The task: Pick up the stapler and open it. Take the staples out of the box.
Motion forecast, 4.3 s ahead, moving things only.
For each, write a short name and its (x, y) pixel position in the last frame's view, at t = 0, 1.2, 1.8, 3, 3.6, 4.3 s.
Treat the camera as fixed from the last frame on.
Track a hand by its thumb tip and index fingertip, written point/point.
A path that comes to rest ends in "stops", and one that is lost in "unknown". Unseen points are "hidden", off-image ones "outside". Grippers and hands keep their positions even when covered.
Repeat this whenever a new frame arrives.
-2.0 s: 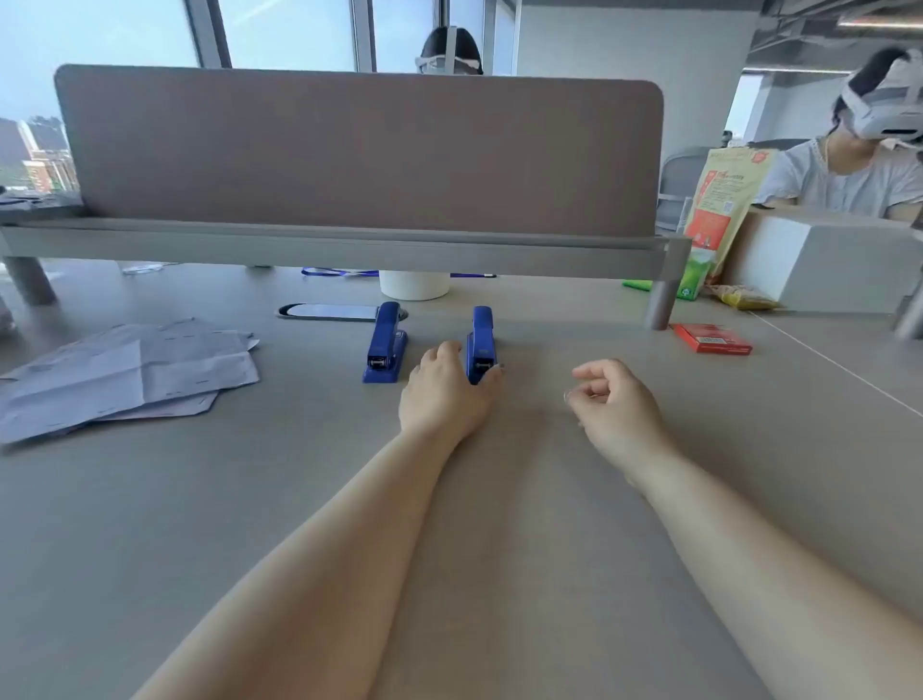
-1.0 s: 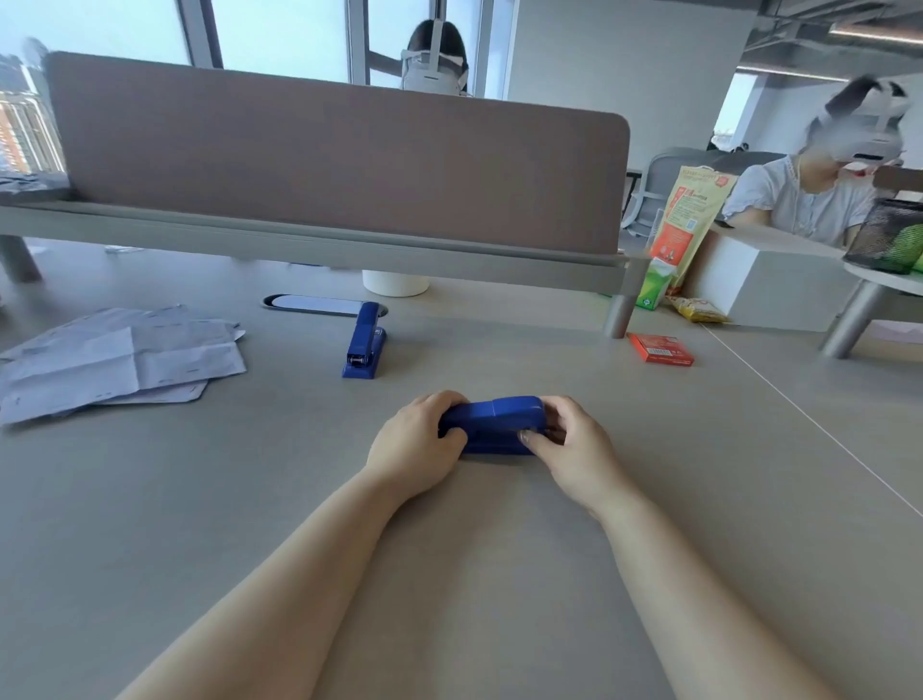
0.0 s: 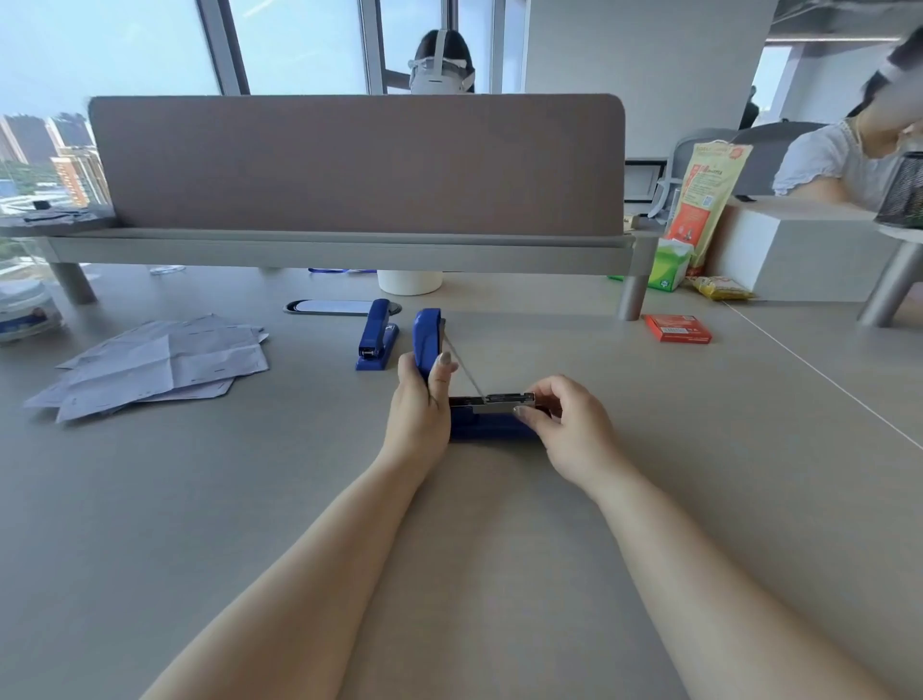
blue stapler: (473, 413) (443, 409) stops
red staple box: (676, 329) (676, 329) (675, 324) (671, 443) (656, 425) (658, 427)
left hand: (442, 350)/(441, 364) (606, 413)/(606, 370) (644, 375)/(635, 345) (692, 479)/(668, 406) (679, 459)/(660, 390) (650, 450)/(653, 398)
right hand: (515, 408)/(523, 400) (661, 417)/(670, 400) (653, 341)/(671, 316) (690, 481)/(680, 404) (656, 460)/(666, 382) (665, 421)/(679, 422)

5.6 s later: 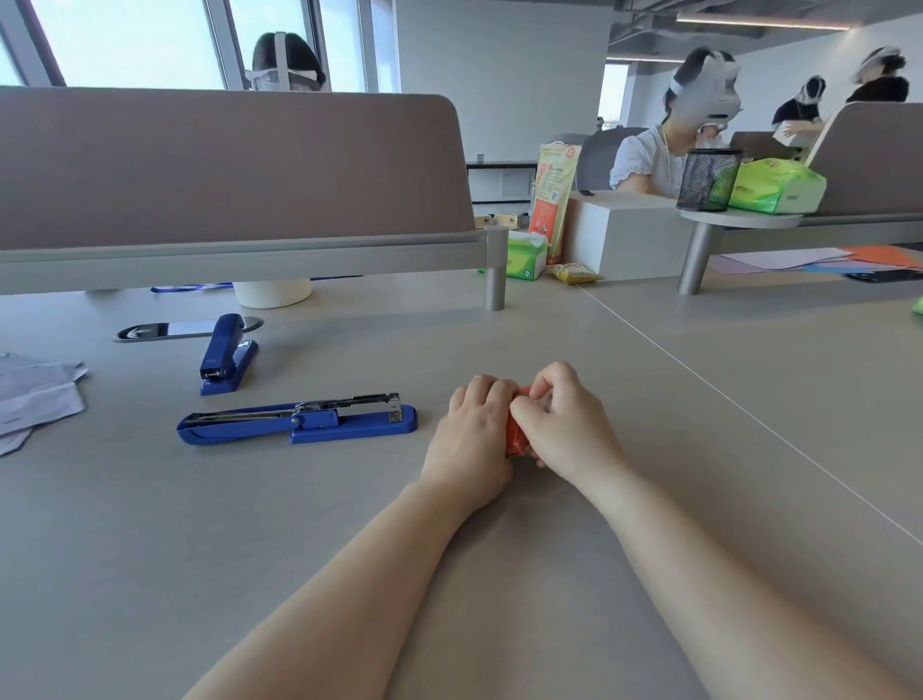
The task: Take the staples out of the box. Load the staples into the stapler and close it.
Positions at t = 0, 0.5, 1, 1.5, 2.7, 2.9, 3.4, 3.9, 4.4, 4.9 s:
blue stapler: (300, 421) (300, 421) (300, 421) (300, 421) (300, 421) (300, 421) (300, 421) (300, 421) (328, 420) (324, 426)
red staple box: (516, 427) (500, 407) (489, 399) (509, 409) (508, 408) (510, 412) (512, 428) (486, 427) stops
strip of staples: hidden hidden hidden hidden (528, 402) (539, 405) (542, 397) (440, 366) (385, 380) (375, 390)
left hand: (506, 439)/(521, 386) (497, 431)/(503, 382) (497, 421)/(486, 378) (504, 424)/(498, 381) (495, 427)/(498, 377) (529, 434)/(508, 369) (568, 458)/(509, 390) (376, 408)/(371, 375) (328, 411)/(332, 384) (327, 412)/(337, 394)
right hand: (521, 398)/(531, 396) (514, 390)/(516, 386) (518, 404)/(513, 396) (524, 399)/(524, 407) (523, 402)/(527, 412) (546, 394)/(553, 398) (561, 391)/(559, 376) (448, 372)/(446, 355) (382, 386)/(381, 370) (371, 394)/(371, 378)

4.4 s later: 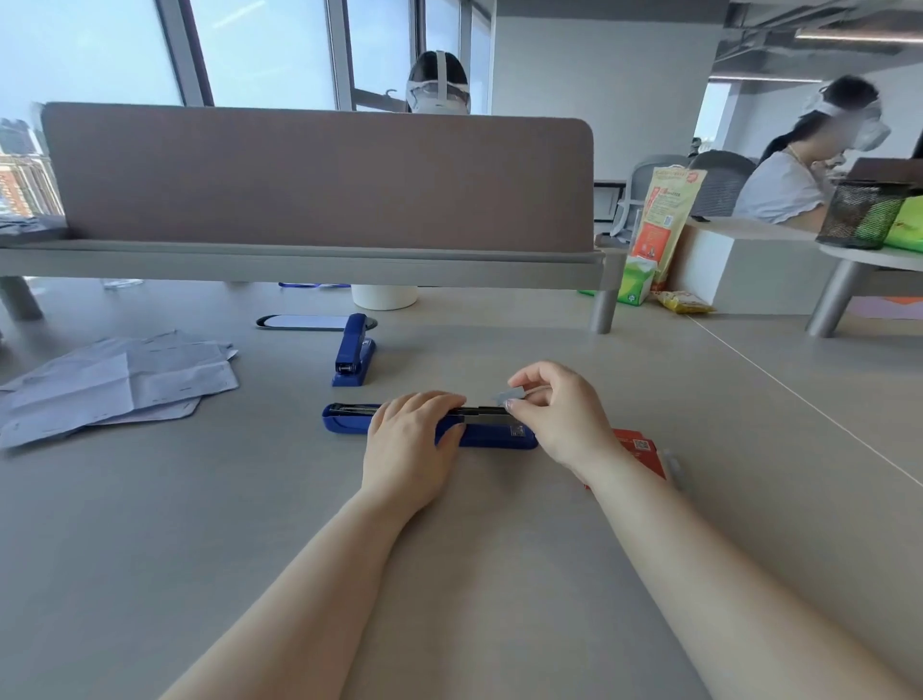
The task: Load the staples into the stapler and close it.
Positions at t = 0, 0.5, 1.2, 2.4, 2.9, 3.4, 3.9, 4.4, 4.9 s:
strip of staples: (515, 395) (505, 404) (501, 414) (497, 414) (493, 413) (490, 413) (497, 422) (511, 423) (501, 422)
left hand: (459, 418)/(461, 392) (458, 419)/(465, 403) (457, 422)/(467, 402) (478, 421)/(478, 411) (467, 417)/(469, 402) (461, 415)/(448, 384) (465, 419)/(455, 386) (456, 432)/(448, 406) (445, 420)/(440, 405)
right hand: (511, 401)/(511, 385) (501, 407)/(501, 391) (515, 402)/(506, 406) (516, 408)/(516, 422) (512, 409)/(509, 405) (509, 419)/(503, 409) (518, 427)/(512, 409) (520, 433)/(503, 420) (527, 419)/(531, 411)

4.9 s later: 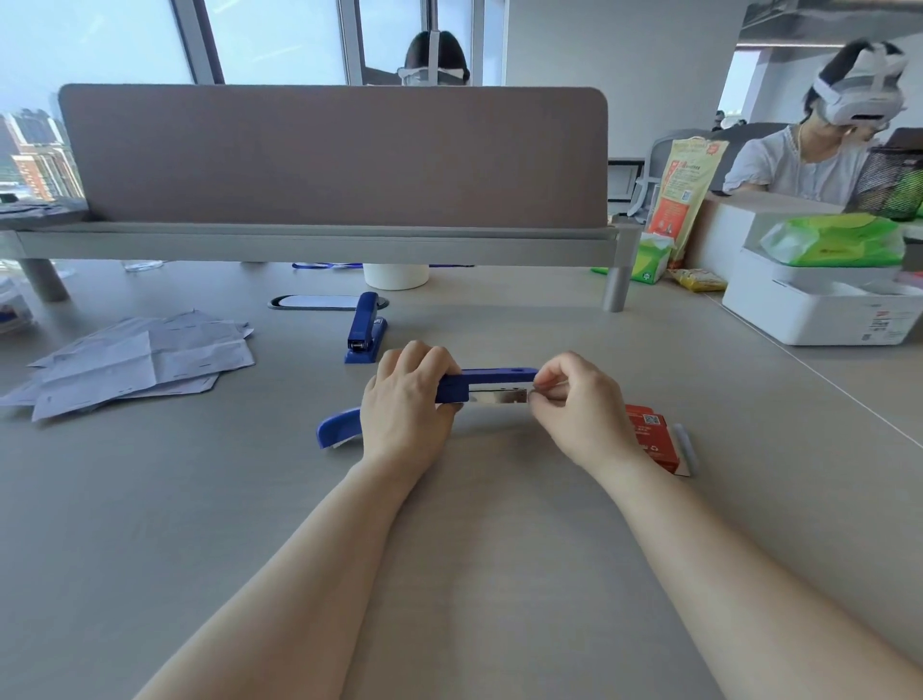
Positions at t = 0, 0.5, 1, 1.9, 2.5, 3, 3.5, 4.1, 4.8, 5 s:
strip of staples: (511, 395) (518, 390) (515, 393) (517, 378) (522, 374) stops
left hand: (455, 392)/(449, 378) (473, 384)/(462, 363) (476, 389)/(467, 361) (470, 379)/(456, 374) (486, 380)/(455, 374) (483, 380)/(453, 374) (480, 380)/(454, 371) (484, 379)/(458, 372) stops
right hand: (536, 392)/(540, 384) (516, 403)/(520, 368) (519, 398)/(523, 382) (514, 374)/(537, 366) (512, 374)/(535, 361) (507, 381)/(541, 369) (511, 379)/(532, 372) (512, 375)/(535, 365) stops

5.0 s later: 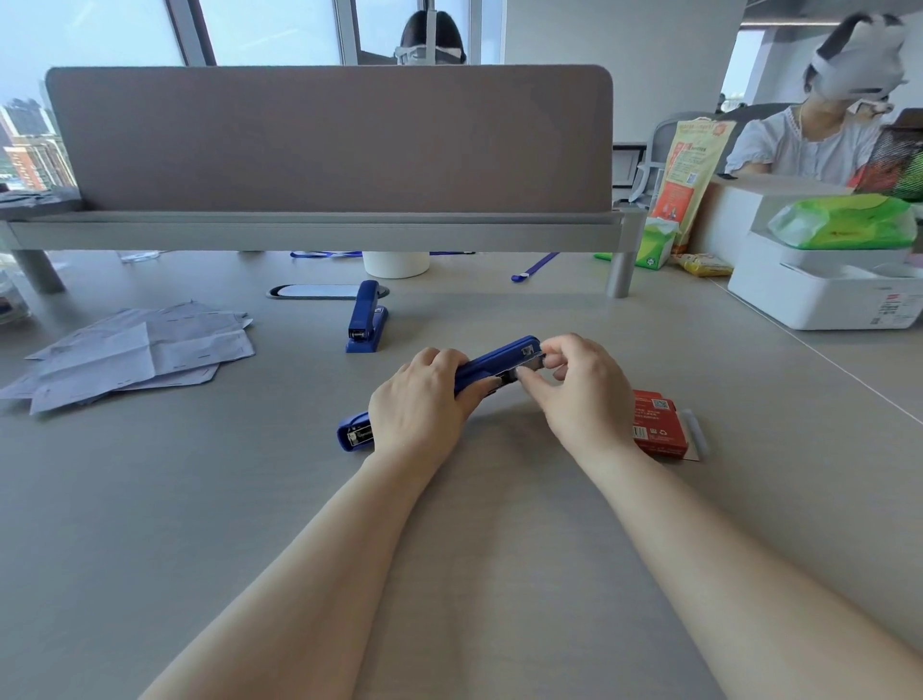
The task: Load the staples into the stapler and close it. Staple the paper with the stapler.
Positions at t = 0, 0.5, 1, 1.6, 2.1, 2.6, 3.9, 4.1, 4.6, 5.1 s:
blue stapler: (466, 375) (462, 377) (475, 381) (464, 340) (493, 354) (486, 365) (284, 377) (287, 377) (316, 383) (400, 407)
strip of staples: (532, 364) (520, 369) (527, 372) (537, 343) hidden hidden hidden hidden hidden hidden
creased white paper sheet: (143, 352) (143, 352) (143, 352) (143, 352) (143, 352) (143, 352) (143, 352) (137, 349) (185, 353) (226, 390)
left hand: (493, 371)/(465, 361) (481, 367)/(469, 359) (471, 351)/(452, 335) (421, 332)/(433, 339) (454, 342)/(465, 333) (477, 381)/(470, 351) (187, 385)/(159, 373) (187, 383)/(154, 370) (153, 379)/(153, 374) (224, 407)/(243, 409)
right hand: (521, 363)/(541, 348) (543, 362)/(537, 330) (522, 382)/(523, 359) (521, 352)/(526, 344) (503, 362)/(515, 341) (513, 334)/(496, 355) (270, 315)/(272, 347) (269, 314)/(268, 356) (303, 321)/(305, 351) (357, 343)/(390, 388)

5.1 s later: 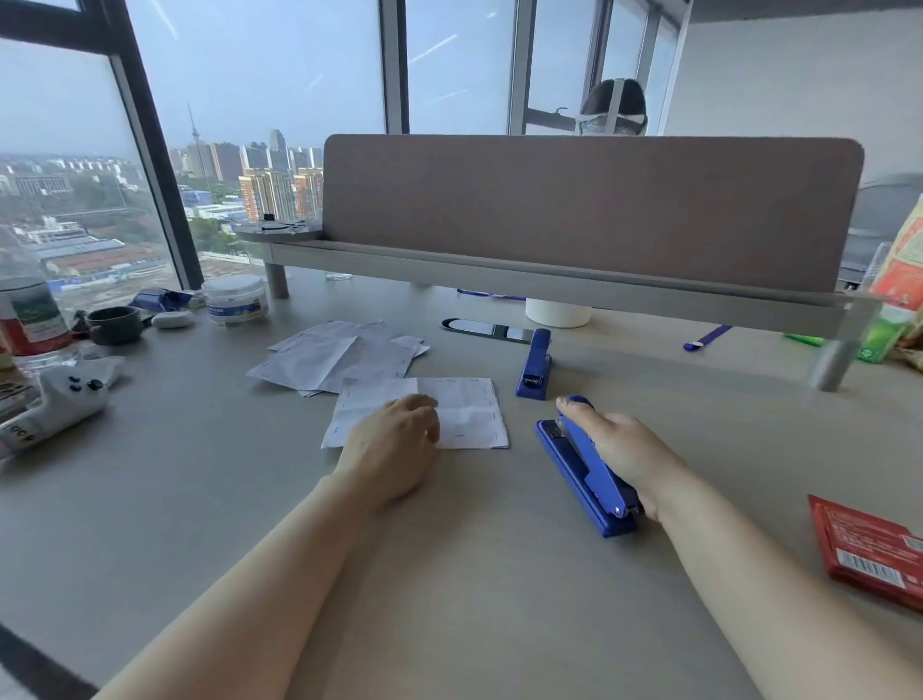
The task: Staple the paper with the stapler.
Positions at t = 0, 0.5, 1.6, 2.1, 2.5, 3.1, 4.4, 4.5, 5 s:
blue stapler: (587, 469) (590, 477) (584, 466) (576, 456) (580, 448) (573, 451) (579, 445) (580, 441) (599, 438)
creased white paper sheet: (421, 413) (411, 420) (466, 426) (472, 439) (463, 438) (463, 438) (442, 421) (442, 413) (503, 431)
left hand: (423, 429)/(435, 434) (441, 424)/(463, 414) (457, 450)/(502, 448) (483, 476)/(519, 442) (509, 446)/(546, 403) (499, 450)/(531, 444) (493, 417)/(501, 421) (480, 397)/(475, 425) (505, 418)/(512, 432)
right hand: (557, 397)/(574, 446) (551, 411)/(563, 430) (542, 428)/(544, 419) (538, 436)/(539, 421) (545, 440)/(537, 412) (569, 446)/(577, 441) (587, 434)/(593, 414) (592, 433)/(597, 412) (577, 417)/(585, 383)

